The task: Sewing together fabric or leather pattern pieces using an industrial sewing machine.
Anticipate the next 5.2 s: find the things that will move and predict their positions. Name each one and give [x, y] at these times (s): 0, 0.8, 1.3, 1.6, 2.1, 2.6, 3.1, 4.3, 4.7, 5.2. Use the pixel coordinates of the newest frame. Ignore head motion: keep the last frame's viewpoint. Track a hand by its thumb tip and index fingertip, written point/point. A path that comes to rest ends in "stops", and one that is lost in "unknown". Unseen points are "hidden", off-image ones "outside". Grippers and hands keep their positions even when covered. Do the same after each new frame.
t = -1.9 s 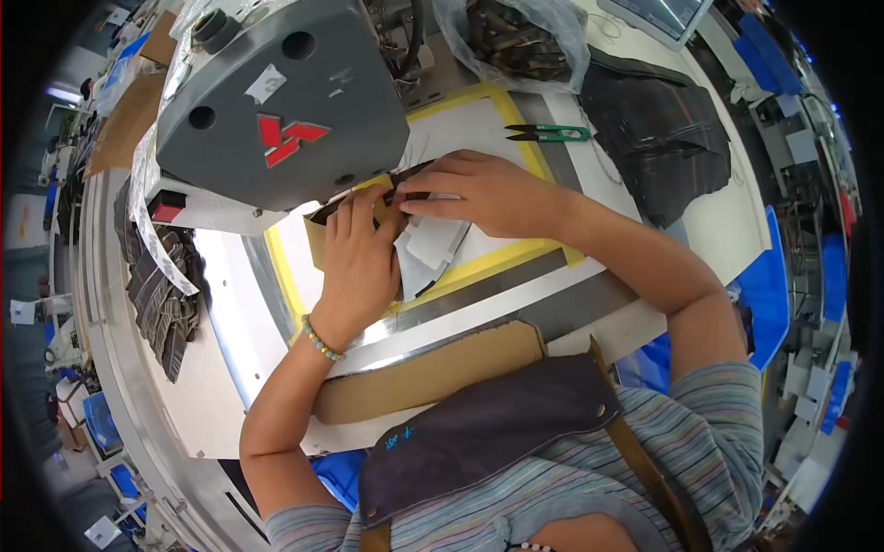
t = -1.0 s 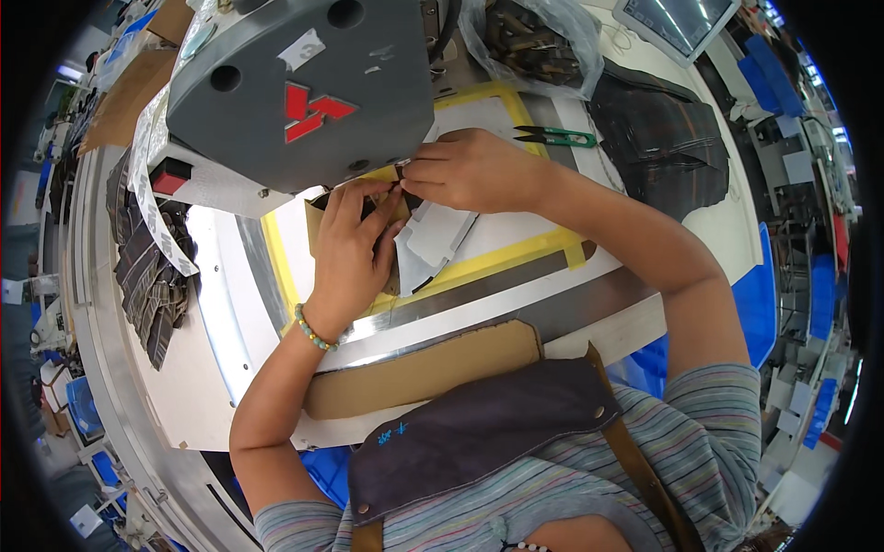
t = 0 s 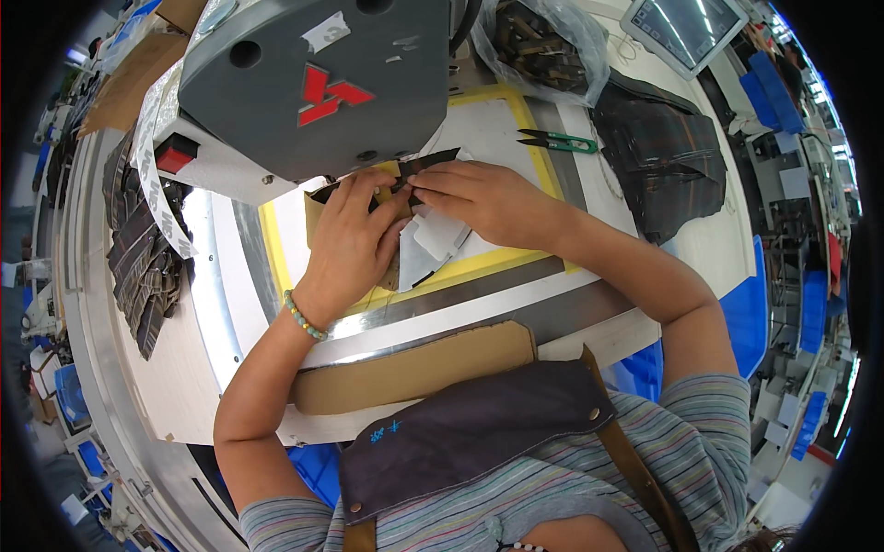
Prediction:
sewn loop of plaid, tan and white fabric: [421, 235] [416, 235] [417, 233] [417, 233] [407, 210] [404, 198] [404, 216] [405, 214] [408, 205] [424, 211]
left hand: [400, 224]/[404, 195] [372, 222]/[355, 178] [377, 237]/[384, 184] [376, 242]/[385, 184] [371, 219]/[375, 168] [369, 211]/[368, 169] [369, 227]/[373, 172] [369, 224]/[368, 171] [369, 207]/[350, 165] [393, 214]/[367, 174]
right hand: [445, 213]/[425, 198] [445, 208]/[419, 192] [444, 207]/[418, 191] [444, 207]/[419, 192] [437, 182]/[413, 165] [437, 175]/[422, 166] [432, 194]/[407, 181] [443, 183]/[416, 166] [449, 176]/[419, 158] [469, 175]/[431, 161]

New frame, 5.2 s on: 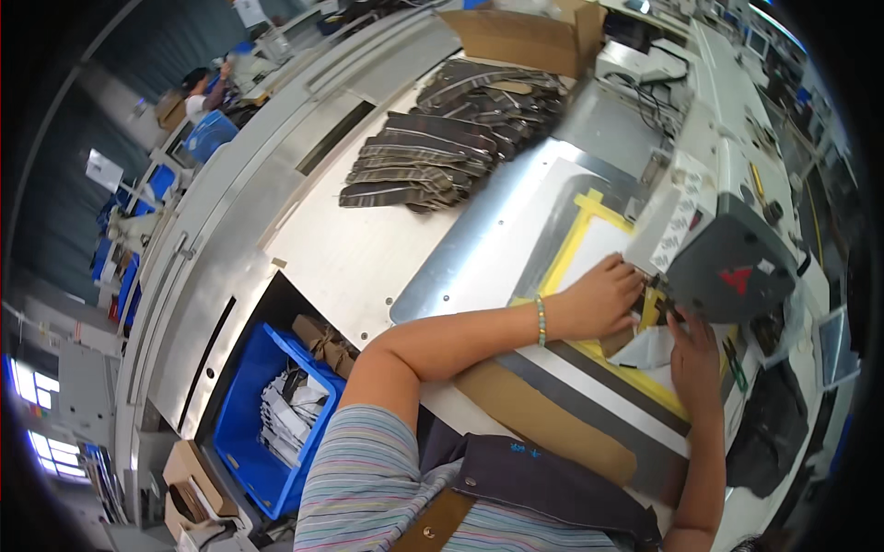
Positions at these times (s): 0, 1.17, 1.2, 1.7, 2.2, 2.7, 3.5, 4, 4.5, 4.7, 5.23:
sewn loop of plaid, tan and white fabric: [642, 341] [632, 329] [634, 331] [635, 329] [635, 326] [636, 328] [636, 329] [634, 333] [631, 329] [645, 335] [618, 391]
left hand: [629, 325]/[638, 287] [618, 312]/[635, 280] stops

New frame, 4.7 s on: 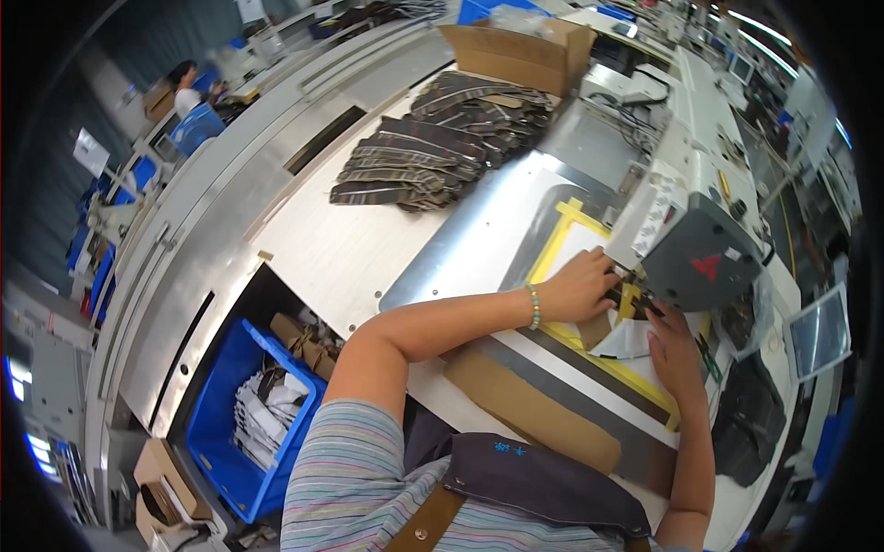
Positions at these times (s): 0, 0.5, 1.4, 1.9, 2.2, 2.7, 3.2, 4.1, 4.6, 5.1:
sewn loop of plaid, tan and white fabric: [622, 333] [598, 385] [599, 402] [590, 388] [578, 371] [597, 369] [740, 542] hidden hidden hidden
green thread snips: [709, 360] [709, 360] [699, 352] [661, 355] [677, 362] [706, 376] stops
stack of tan fabric strips: [532, 410] [532, 410] [532, 410] [532, 410] [532, 410] [532, 410] [532, 410] [557, 396] [562, 394] [547, 387]
single tan fabric strip: hidden hidden hidden hidden hidden hidden hidden [589, 393] [604, 384] [429, 195]
left hand: [609, 307]/[617, 278] [596, 352]/[598, 338] [614, 377]/[617, 356] [607, 361]/[611, 340] [586, 347]/[593, 335] [594, 342]/[603, 328] [558, 423]/[604, 396] [574, 392]/[596, 370] [583, 386]/[602, 374] [421, 155]/[435, 142]
right hand: [650, 336]/[648, 312] [638, 381]/[635, 363] [693, 358]/[698, 346] [644, 360]/[643, 349] [632, 344]/[639, 344] [645, 357]/[635, 346] unknown

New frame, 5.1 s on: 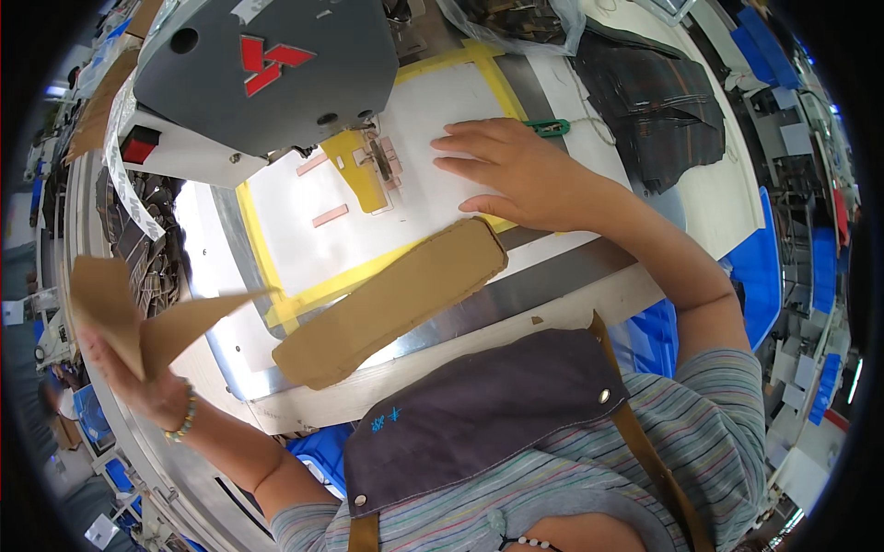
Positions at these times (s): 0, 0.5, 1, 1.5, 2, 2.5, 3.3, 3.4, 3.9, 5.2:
single tan fabric strip: [145, 324] [322, 215] [322, 205] [313, 200] [313, 200] [311, 201] [311, 205] [310, 205] [292, 208] [303, 195]
left hand: [108, 325]/[104, 297] [327, 198]/[327, 194] [319, 182]/[319, 183] [312, 177]/[310, 178] [311, 172]/[311, 174] [312, 176]/[314, 174] [314, 177]/[318, 175] [313, 178]/[316, 177] [318, 242]/[313, 193] [209, 217]/[210, 210]
right hand: [464, 208]/[442, 168] [416, 141]/[416, 93] [414, 162]/[395, 130] [418, 147]/[414, 126] [422, 134]/[432, 117] [421, 155]/[401, 130] [424, 176]/[404, 162] [422, 192]/[396, 177] [424, 201]/[399, 181] [412, 197]/[374, 181]

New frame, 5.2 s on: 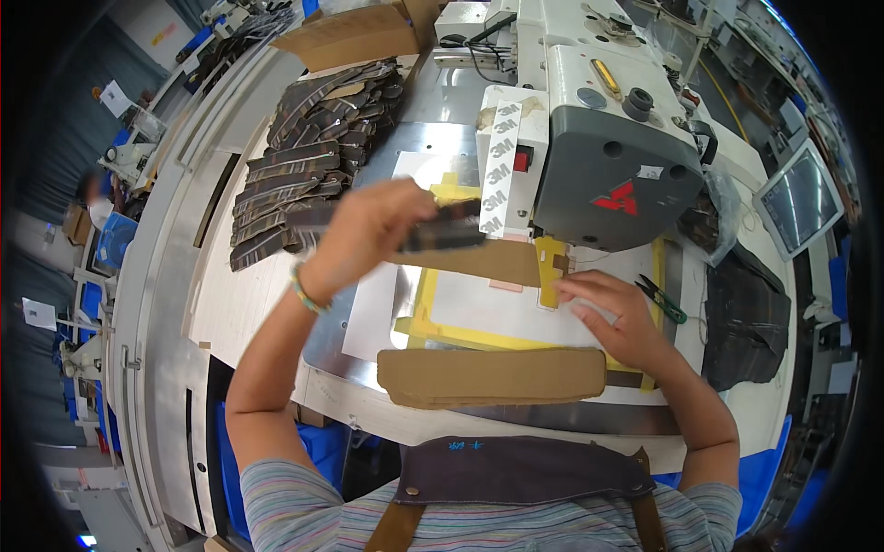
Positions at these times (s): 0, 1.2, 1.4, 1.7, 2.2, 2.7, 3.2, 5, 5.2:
dark plaid fabric strip: [401, 225] [446, 273] [480, 262] [475, 257] [490, 260] [485, 257] stops
left hand: [412, 214]/[420, 211] [453, 259]/[450, 260] [482, 245]/[481, 241] [496, 245]/[491, 237] [497, 263]/[506, 241] [497, 305]/[519, 271] [494, 301]/[513, 270] [490, 304]/[511, 271] [488, 305]/[512, 272]
right hand: [575, 314]/[558, 286] [579, 309]/[576, 281] [568, 323]/[558, 289] [575, 317]/[568, 289] [566, 320]/[558, 288] stops

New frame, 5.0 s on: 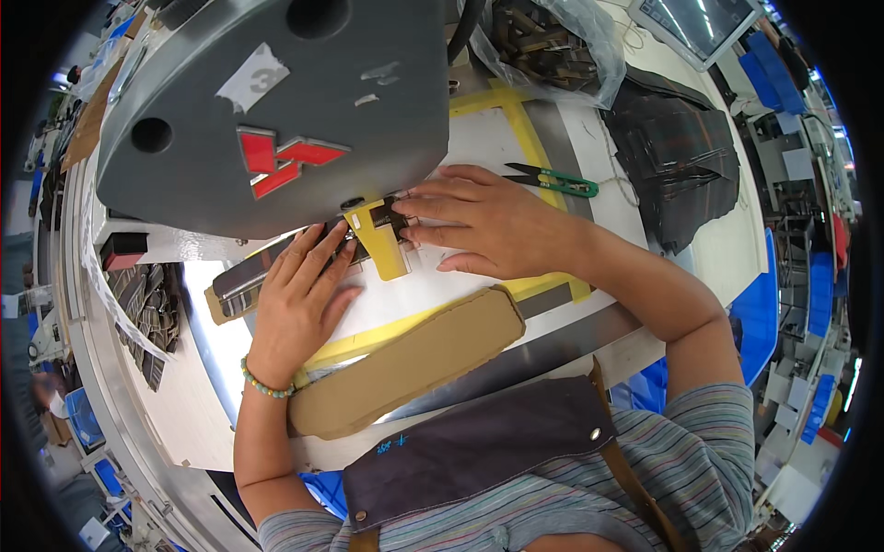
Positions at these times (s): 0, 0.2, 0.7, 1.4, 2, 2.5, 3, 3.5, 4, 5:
dark plaid fabric strip: [308, 257] [307, 257] [308, 261] [306, 259] [307, 261] [305, 260] [303, 258] [303, 258] [288, 265] [297, 265]
small brown webbing tab: hidden hidden hidden hidden hidden hidden hidden hidden [488, 94] [397, 302]
left hand: [350, 292]/[347, 247] [348, 294]/[348, 247] [363, 300]/[353, 239] [361, 305]/[351, 243] [364, 302]/[351, 242] [365, 301]/[358, 243] [367, 298]/[357, 242] [365, 297]/[356, 244] [362, 297]/[354, 243] [395, 305]/[393, 317]
right hand: [440, 270]/[411, 236] [441, 270]/[412, 236] [440, 261]/[411, 219] [441, 269]/[410, 225] [446, 252]/[425, 222] [442, 267]/[416, 238] [438, 267]/[413, 239] [445, 265]/[414, 235] [493, 125]/[480, 104] [445, 318]/[432, 301]

